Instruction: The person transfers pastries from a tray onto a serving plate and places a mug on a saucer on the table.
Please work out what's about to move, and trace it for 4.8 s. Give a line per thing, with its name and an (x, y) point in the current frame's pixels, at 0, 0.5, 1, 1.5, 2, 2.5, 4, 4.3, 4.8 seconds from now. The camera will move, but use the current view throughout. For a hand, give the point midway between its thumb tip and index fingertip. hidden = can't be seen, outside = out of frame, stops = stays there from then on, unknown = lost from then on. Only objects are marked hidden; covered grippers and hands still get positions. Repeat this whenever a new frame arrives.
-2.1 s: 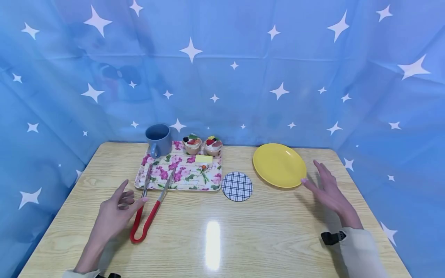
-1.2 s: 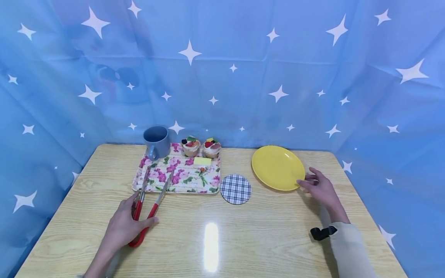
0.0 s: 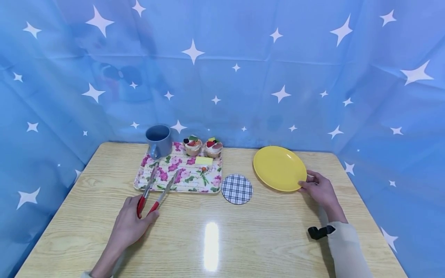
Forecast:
red-handled metal tongs: (152, 199) (152, 194) (157, 189) (164, 185) (172, 183) (177, 182) (184, 178) stops
left hand: (157, 204) (157, 199) (161, 194) (169, 189) (176, 185) (181, 184) (189, 183) stops

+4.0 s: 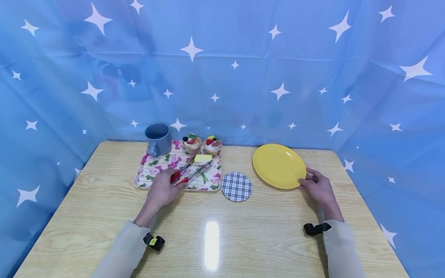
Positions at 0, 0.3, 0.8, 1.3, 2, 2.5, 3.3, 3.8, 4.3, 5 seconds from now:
red-handled metal tongs: (184, 175) (184, 175) (186, 175) (188, 174) (197, 172) (206, 167) (221, 160) (230, 159) (237, 161) (246, 163)
yellow rectangular cake slice: (203, 160) (204, 160) (205, 160) (209, 158) (219, 155) (228, 152) (243, 146) (252, 147) (258, 150) (265, 154)
left hand: (188, 181) (190, 179) (190, 179) (194, 178) (202, 175) (211, 171) (227, 161) (236, 163) (242, 166) (251, 170)

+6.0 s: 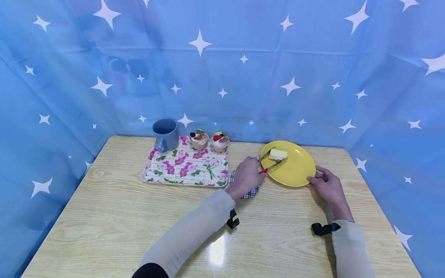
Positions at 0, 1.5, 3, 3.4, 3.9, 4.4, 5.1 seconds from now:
red-handled metal tongs: (263, 164) (257, 166) (259, 163) (258, 163) (256, 162) (252, 160) (240, 158)
left hand: (268, 173) (262, 169) (264, 168) (264, 168) (261, 165) (256, 164) (245, 160)

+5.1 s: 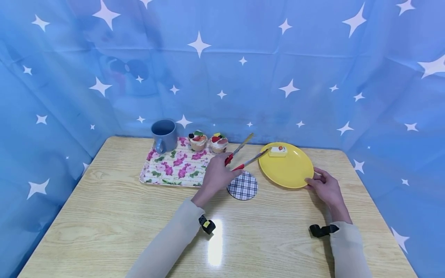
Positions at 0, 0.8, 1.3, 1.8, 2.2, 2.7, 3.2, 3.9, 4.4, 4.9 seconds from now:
red-handled metal tongs: (238, 159) (218, 157) (203, 154) (192, 152) (188, 152) (185, 153) (186, 155) stops
left hand: (243, 162) (223, 159) (209, 155) (198, 155) (193, 154) (190, 156) (191, 159) stops

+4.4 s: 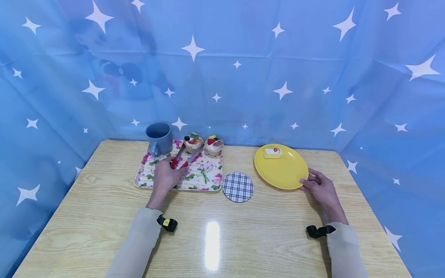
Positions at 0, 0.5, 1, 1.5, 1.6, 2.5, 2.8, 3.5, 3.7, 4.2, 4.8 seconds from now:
red-handled metal tongs: (183, 160) (183, 160) (182, 158) (183, 157) (183, 156) (190, 155) (193, 154) (202, 154) (206, 154) (216, 156) (228, 157)
fruit-topped cupcake: (193, 143) (193, 143) (193, 141) (194, 138) (194, 137) (203, 136) (206, 135) (217, 135) (221, 135) (231, 137) (245, 140)
left hand: (188, 165) (188, 165) (186, 163) (186, 161) (187, 161) (195, 160) (198, 159) (207, 157) (210, 158) (220, 158) (232, 161)

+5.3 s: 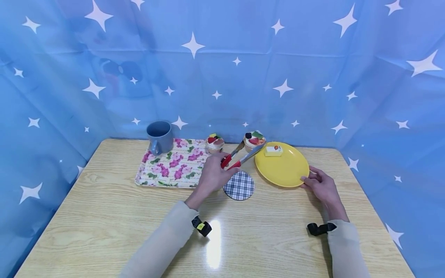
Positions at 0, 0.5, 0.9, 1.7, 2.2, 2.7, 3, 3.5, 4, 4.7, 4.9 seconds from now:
red-handled metal tongs: (236, 158) (242, 160) (248, 163) (259, 168) (265, 168) (269, 167) (271, 167) (274, 167) stops
fruit-topped cupcake: (254, 141) (262, 144) (268, 148) (279, 155) (285, 156) (289, 156) (291, 155) stops
left hand: (240, 161) (247, 164) (253, 167) (263, 173) (269, 173) (273, 171) (276, 171) (279, 171) (280, 173) stops

